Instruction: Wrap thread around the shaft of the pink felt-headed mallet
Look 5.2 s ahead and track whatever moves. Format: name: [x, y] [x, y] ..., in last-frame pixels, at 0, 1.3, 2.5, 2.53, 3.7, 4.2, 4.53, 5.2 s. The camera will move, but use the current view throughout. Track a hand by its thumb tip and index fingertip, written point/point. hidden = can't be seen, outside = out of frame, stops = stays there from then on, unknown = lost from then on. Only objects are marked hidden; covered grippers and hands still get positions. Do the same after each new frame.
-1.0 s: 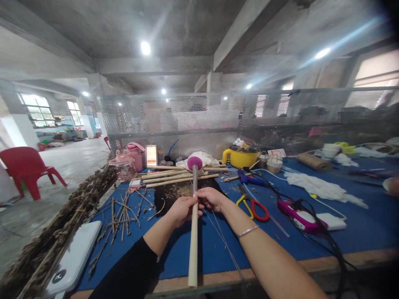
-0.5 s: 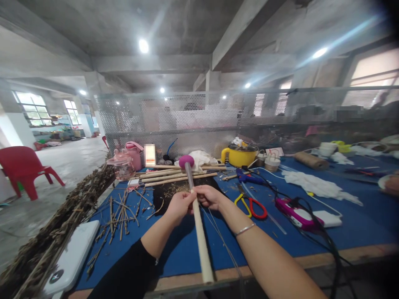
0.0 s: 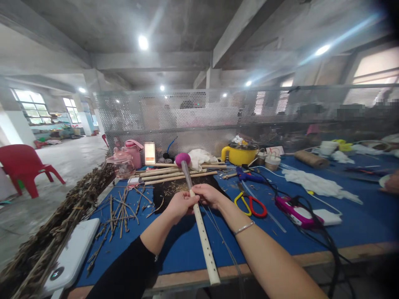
left hand: [202, 197]/[196, 200] [200, 197]/[195, 202] [200, 199]/[191, 204] [200, 198]/[192, 203] [183, 186]/[185, 188] [197, 193]/[191, 203] [195, 191]/[200, 200] [196, 191]/[196, 201]

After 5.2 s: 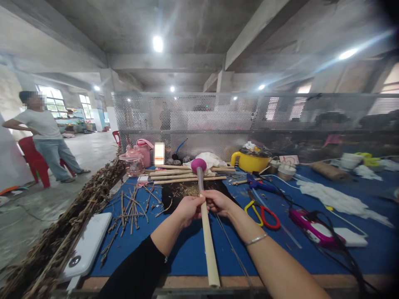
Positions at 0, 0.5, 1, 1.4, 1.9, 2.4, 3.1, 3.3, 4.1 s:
pink-headed wooden mallet: [203, 203] [202, 201] [202, 201] [201, 201] [201, 200] [199, 197] [196, 201] [191, 199] [190, 194]
thin grey thread: [224, 232] [223, 229] [223, 227] [223, 228] [223, 227] [223, 229] [224, 233] [226, 235] [217, 221]
left hand: [207, 196]/[207, 206] [206, 196]/[205, 207] [207, 200]/[205, 207] [208, 203]/[201, 203] [206, 195]/[205, 202] [206, 194]/[203, 191] [202, 190]/[202, 194] [195, 186]/[197, 192] [193, 183]/[198, 187]
right hand: [200, 192]/[206, 198] [201, 189]/[205, 195] [199, 190]/[202, 197] [200, 190]/[203, 195] [201, 190]/[205, 196] [202, 189]/[199, 188] [200, 190]/[199, 193] [201, 194]/[198, 193] [202, 181]/[203, 185]

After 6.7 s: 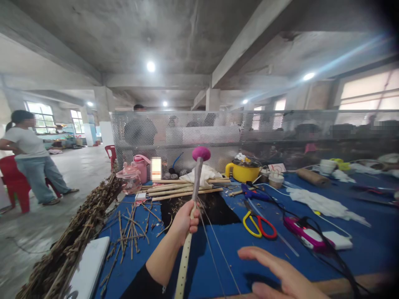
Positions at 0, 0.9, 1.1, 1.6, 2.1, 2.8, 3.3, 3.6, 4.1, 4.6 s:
pink-headed wooden mallet: [193, 209] [183, 208] [186, 209] [194, 207] [198, 208] stops
thin grey thread: [211, 235] [214, 237] [214, 238] [218, 241] [220, 240] [219, 242] [218, 238] [217, 235] [217, 234] [219, 237]
left hand: [194, 199]/[198, 205] [187, 201]/[188, 208] [188, 200]/[190, 207] [200, 202]/[194, 204] [205, 209]/[197, 201] [202, 207]/[200, 208] [204, 209]/[199, 205] [206, 206]/[203, 207] [204, 209]/[198, 203] [202, 203]/[201, 206]

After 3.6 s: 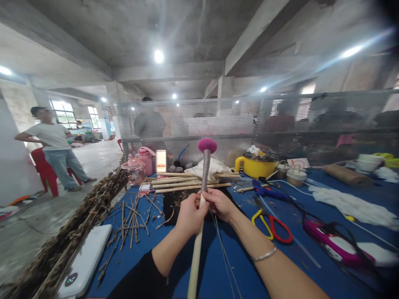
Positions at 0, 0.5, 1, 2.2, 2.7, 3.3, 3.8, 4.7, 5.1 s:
pink-headed wooden mallet: [203, 203] [199, 204] [202, 203] [198, 204] [200, 205] [199, 207] [202, 205] [203, 206] [197, 209]
thin grey thread: [219, 234] [219, 233] [221, 237] [220, 239] [219, 235] [221, 239] [222, 242] [223, 238] [221, 242]
left hand: [208, 202]/[205, 202] [205, 206]/[200, 199] [203, 199]/[203, 202] [206, 201]/[200, 202] [205, 208]/[200, 207] [205, 209]/[199, 207] [204, 200]/[202, 207] [206, 203]/[206, 211] [198, 203]/[200, 209]
right hand: [202, 193]/[200, 196] [200, 195]/[200, 198] [201, 194]/[201, 197] [201, 194]/[199, 195] [199, 196]/[201, 200] [198, 198]/[200, 202] [202, 194]/[202, 199] [202, 195]/[203, 199] [197, 201]/[197, 203]

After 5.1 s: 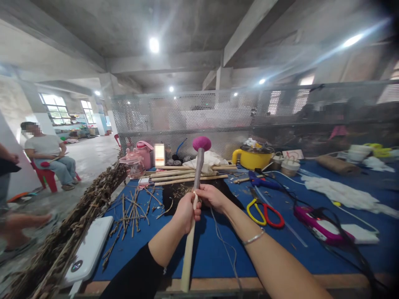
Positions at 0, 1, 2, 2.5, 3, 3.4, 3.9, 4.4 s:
pink-headed wooden mallet: [195, 199] [191, 194] [186, 197] [186, 198] [188, 196] [190, 198] [191, 197] [196, 198]
left hand: [196, 193]/[198, 199] [192, 184]/[195, 195] [190, 185]/[191, 197] [190, 187]/[191, 197] [192, 187]/[193, 196] [194, 190]/[195, 199] [193, 189]/[196, 196] [198, 193]/[202, 197]
right hand: [196, 192]/[195, 194] [204, 179]/[199, 180] [192, 191]/[191, 194] [192, 193]/[194, 191] [194, 201]/[193, 190] [197, 205]/[195, 188] [193, 188]/[199, 192] [198, 190]/[197, 191]

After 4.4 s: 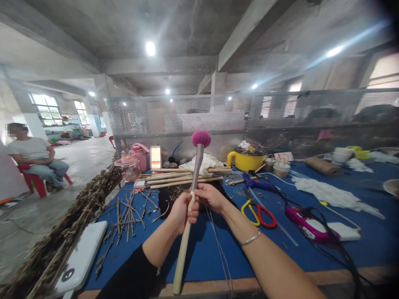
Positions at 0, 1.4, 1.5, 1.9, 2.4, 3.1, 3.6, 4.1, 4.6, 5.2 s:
left hand: [193, 196]/[197, 200] [200, 197]/[192, 194] [199, 196]/[192, 193] [196, 194]/[192, 194] [190, 192]/[193, 197] [192, 191]/[196, 200] [200, 195]/[193, 193] [201, 200]/[194, 201] stops

